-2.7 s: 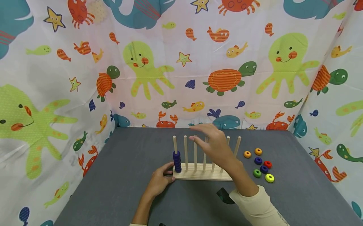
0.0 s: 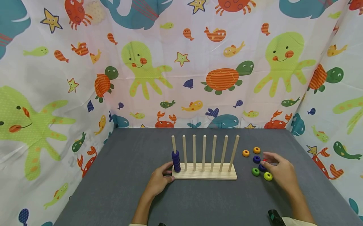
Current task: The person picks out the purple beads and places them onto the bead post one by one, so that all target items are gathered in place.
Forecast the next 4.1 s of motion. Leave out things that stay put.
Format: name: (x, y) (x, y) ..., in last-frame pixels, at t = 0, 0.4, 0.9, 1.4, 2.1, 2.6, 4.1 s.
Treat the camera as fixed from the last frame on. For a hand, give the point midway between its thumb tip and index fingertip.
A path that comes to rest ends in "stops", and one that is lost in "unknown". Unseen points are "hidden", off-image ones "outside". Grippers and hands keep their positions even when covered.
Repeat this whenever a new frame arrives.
purple bead: (262, 168) (262, 168) (262, 167) (262, 167) (262, 160) (257, 152) (232, 130)
right hand: (262, 157) (261, 161) (261, 164) (261, 166) (260, 159) (256, 150) (233, 130)

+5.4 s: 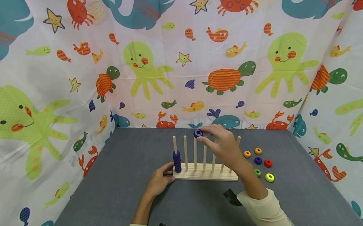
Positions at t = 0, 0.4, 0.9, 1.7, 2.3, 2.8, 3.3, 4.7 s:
purple bead: (198, 134) (189, 133) (179, 136) (175, 137) (176, 150) stops
right hand: (200, 135) (191, 134) (181, 136) (177, 137) (186, 134) (208, 132) (230, 131) (257, 145)

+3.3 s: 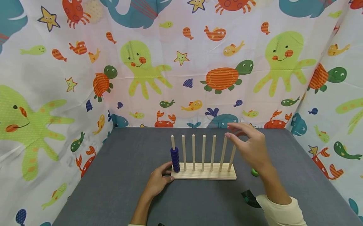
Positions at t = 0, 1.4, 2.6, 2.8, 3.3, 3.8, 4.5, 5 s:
purple bead: (256, 159) (256, 159) (256, 159) (256, 159) (256, 159) (257, 159) (255, 148) (252, 140)
right hand: (228, 130) (255, 144) (256, 157) (256, 158) (256, 159) (257, 158) (254, 148) (252, 140)

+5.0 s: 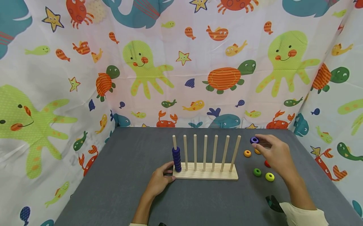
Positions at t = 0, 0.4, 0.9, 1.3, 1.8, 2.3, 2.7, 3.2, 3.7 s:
purple bead: (254, 141) (250, 134) (241, 129) (230, 128) (212, 130) (195, 134) (186, 135) (178, 136) hidden
right hand: (254, 140) (250, 134) (241, 130) (231, 129) (214, 131) (197, 135) (187, 135) (180, 136) unknown

